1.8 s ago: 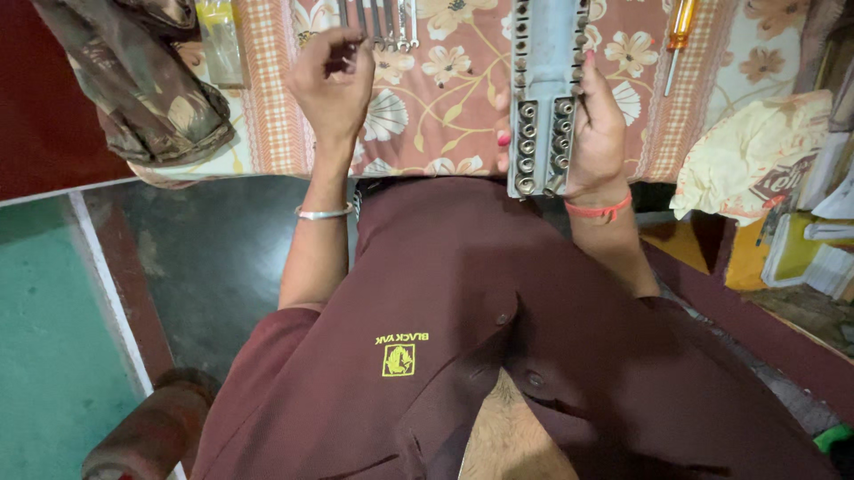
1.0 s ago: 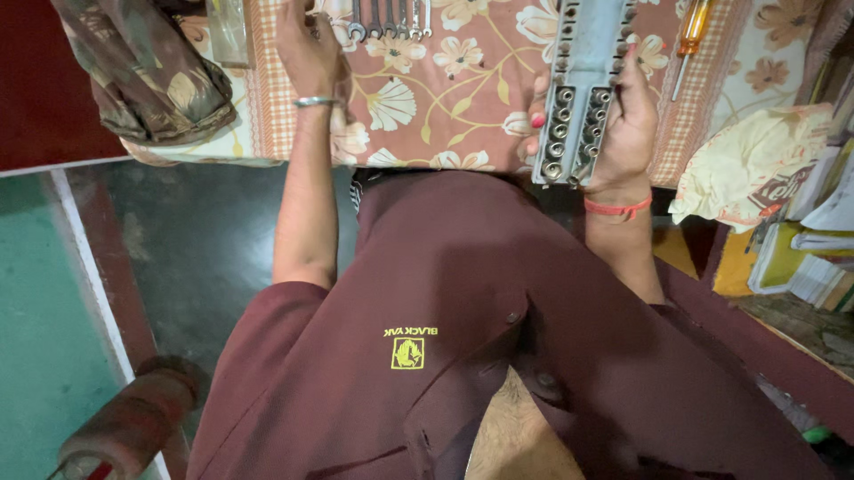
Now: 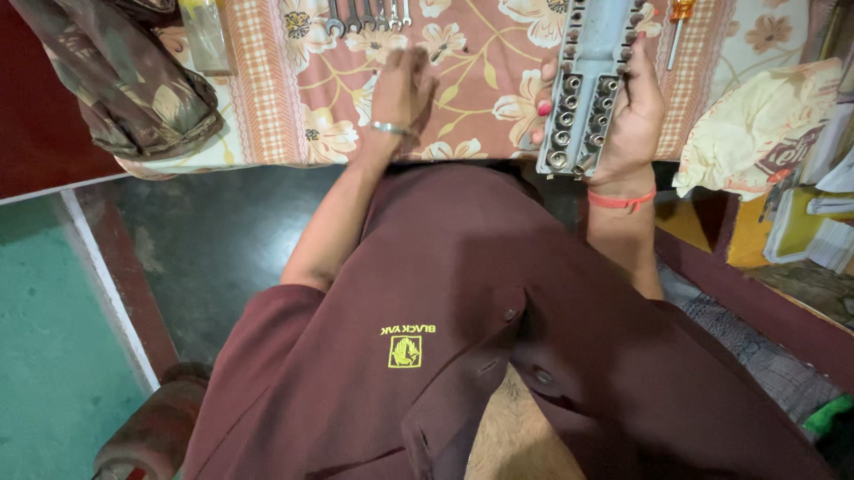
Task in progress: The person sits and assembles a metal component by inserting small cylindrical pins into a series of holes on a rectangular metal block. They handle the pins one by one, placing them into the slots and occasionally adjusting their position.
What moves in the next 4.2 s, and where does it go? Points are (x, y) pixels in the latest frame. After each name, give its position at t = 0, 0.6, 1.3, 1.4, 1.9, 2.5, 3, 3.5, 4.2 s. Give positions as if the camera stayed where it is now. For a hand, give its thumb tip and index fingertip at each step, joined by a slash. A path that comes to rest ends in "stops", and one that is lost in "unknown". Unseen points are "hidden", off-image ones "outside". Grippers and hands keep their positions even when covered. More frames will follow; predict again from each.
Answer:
grey socket holder tray: (594, 59) (570, 55) (566, 60) (564, 59) (551, 72) (548, 89) (497, 80) (482, 69) (496, 38)
small metal socket: hidden hidden hidden hidden (477, 48) (499, 82) (463, 60) hidden hidden
left hand: (435, 73)/(427, 61) (377, 75)/(369, 63) (400, 82)/(406, 78) (413, 73)/(415, 70) (461, 53)/(464, 29) (488, 97)/(481, 51) (452, 64)/(449, 48) (440, 55)/(441, 40) (498, 107)/(471, 34)
right hand: (645, 38)/(577, 54) (622, 32)/(559, 56) (615, 43)/(553, 59) (616, 41)/(552, 58) (610, 48)/(525, 79) (626, 66)/(516, 97) (554, 54)/(469, 83) (533, 44)/(456, 70) (532, 13)/(494, 13)

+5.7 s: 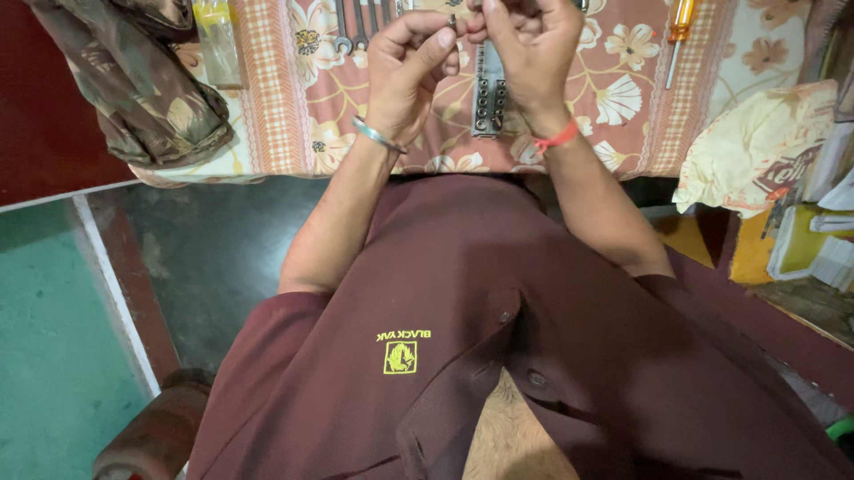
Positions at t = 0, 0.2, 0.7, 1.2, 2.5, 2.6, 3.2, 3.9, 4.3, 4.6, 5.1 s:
grey socket holder tray: (491, 69) (491, 69) (491, 69) (491, 69) (496, 59) (498, 59) (507, 59) (498, 59) (490, 68) (510, 67) (513, 62)
small metal socket: (455, 20) (464, 23) (490, 62) hidden (440, 74) (438, 77) (431, 69) (451, 64) hidden hidden hidden
left hand: (445, 39)/(446, 24) (460, 43)/(457, 22) (481, 74)/(484, 51) (443, 42)/(443, 30) (437, 71)/(435, 65) (435, 73)/(434, 68) (429, 66)/(427, 58) (441, 76)/(440, 57) (436, 81)/(436, 70) (436, 77)/(387, 31) (466, 105)/(424, 4)
right hand: (489, 2)/outside (494, 22)/(517, 4) (498, 64)/(508, 41) (539, 10)/(540, 13) (469, 113)/(533, 58) (476, 112)/(538, 62) (507, 107)/(537, 64) (529, 133)/(563, 68) (520, 134)/(555, 71) (543, 142)/(569, 74) (587, 115)/(637, 9)

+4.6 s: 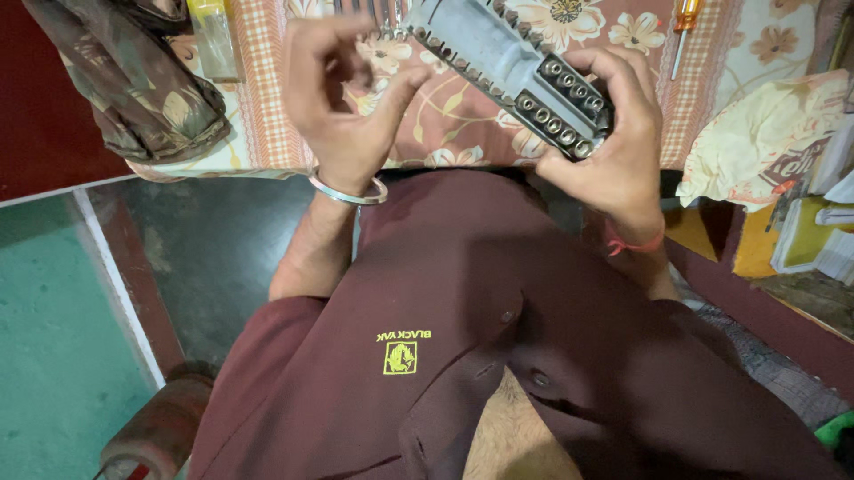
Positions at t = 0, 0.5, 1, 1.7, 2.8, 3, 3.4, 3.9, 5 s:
grey socket holder tray: (511, 69) (520, 64) (533, 49) (525, 43) (518, 42) (513, 44) stops
left hand: (434, 73)/(382, 25) (465, 102)/outside (480, 91)/outside (466, 93)/(407, 1) (411, 71)/(406, 46) (420, 84)/(422, 59) (422, 82)/(423, 67) (451, 91)/(462, 72) (444, 86)/(447, 55)
right hand: (544, 139)/(573, 69) (590, 112)/(645, 1) (498, 101)/(511, 47) (493, 87)/(506, 44) (487, 84)/(498, 42) (485, 83)/(496, 43) (482, 85)/(489, 43) (473, 94)/(482, 53) (476, 87)/(483, 39)

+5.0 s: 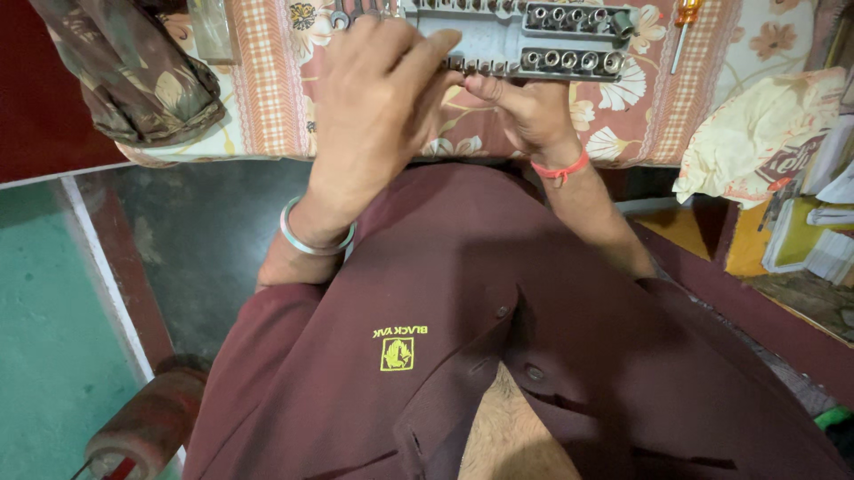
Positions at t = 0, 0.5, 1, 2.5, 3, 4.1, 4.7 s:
grey socket holder tray: (511, 39) (510, 41) (517, 36) (513, 35) (513, 37) (525, 32) (557, 11)
left hand: (445, 78)/(448, 47) (436, 77)/(447, 66) (411, 61)/(413, 43) (452, 71)/(454, 24) (452, 72)/(454, 20) (429, 68)/(405, 35) (388, 14)/outside
right hand: (476, 82)/(483, 33) (471, 84)/(478, 43) (481, 77)/(495, 31) (476, 82)/(487, 33) (475, 82)/(485, 36) (486, 76)/(504, 33) (508, 47)/(524, 17)

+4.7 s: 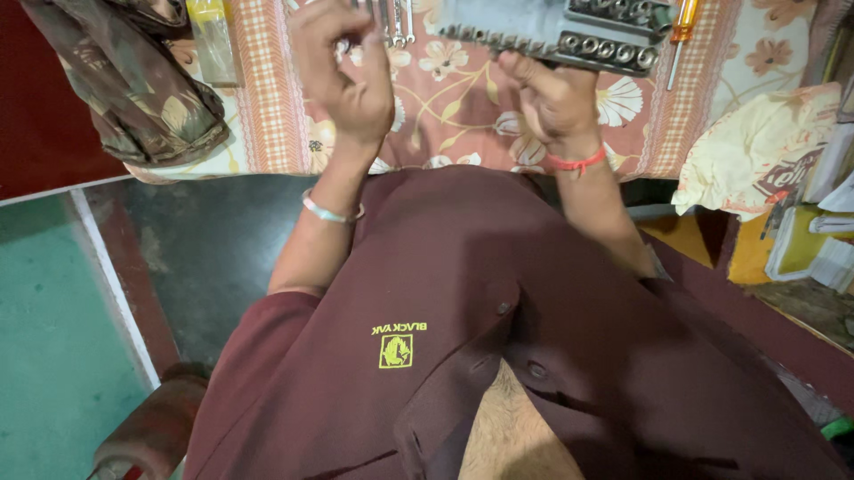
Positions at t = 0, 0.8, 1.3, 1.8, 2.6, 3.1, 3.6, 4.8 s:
grey socket holder tray: (551, 21) (581, 35) (572, 43) (567, 44) (546, 45) (544, 48) (543, 47) (551, 49)
left hand: (389, 28)/(377, 10) (481, 81)/(467, 60) (483, 81)/(477, 53) (417, 42)/(417, 17) (459, 69)/(456, 53) (471, 71)/(465, 53) (468, 79)/(465, 62) (467, 80)/(463, 29)
right hand: (505, 57)/(520, 28) (536, 74)/(554, 35) (522, 90)/(536, 48) (519, 88)/(535, 45) (504, 89)/(518, 48) (501, 90)/(516, 48) (495, 90)/(531, 22) (510, 88)/(535, 26)

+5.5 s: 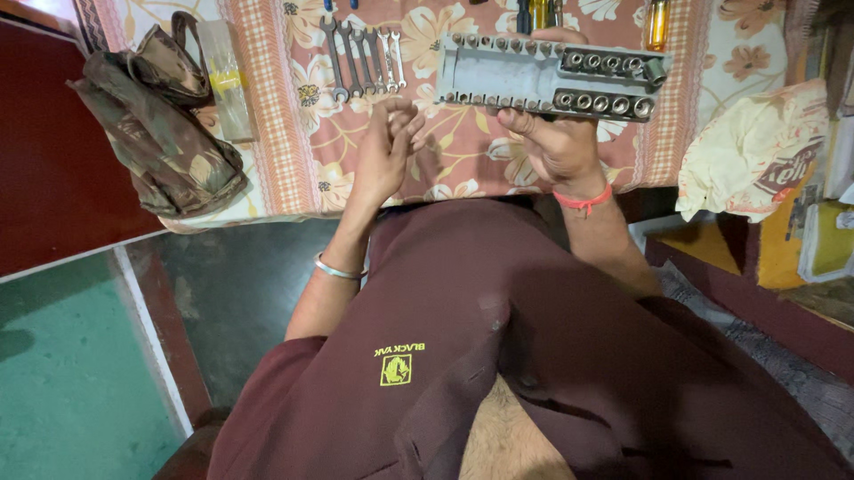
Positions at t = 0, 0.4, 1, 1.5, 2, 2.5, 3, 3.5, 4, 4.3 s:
grey socket holder tray: (548, 77) (551, 77) (529, 83) (526, 86) (538, 78) (533, 80) (530, 83) (531, 84) (522, 92) (523, 91)
small metal socket: hidden (409, 99) (446, 106) hidden hidden hidden hidden hidden hidden hidden
left hand: (409, 124)/(410, 104) (402, 106)/(406, 87) (443, 113)/(441, 88) (445, 114)/(453, 81) (450, 117)/(415, 51) (431, 115)/(426, 94) (418, 107)/(413, 95) (355, 76)/(358, 64) (434, 83)/(428, 45) (439, 76)/(441, 54)
right hand: (500, 115)/(539, 38) (503, 113)/(541, 36) (483, 123)/(517, 48) (481, 124)/(514, 48) (496, 120)/(529, 37) (487, 120)/(523, 45) (483, 125)/(518, 51) (487, 129)/(518, 46) (478, 133)/(509, 59) (477, 133)/(510, 58)

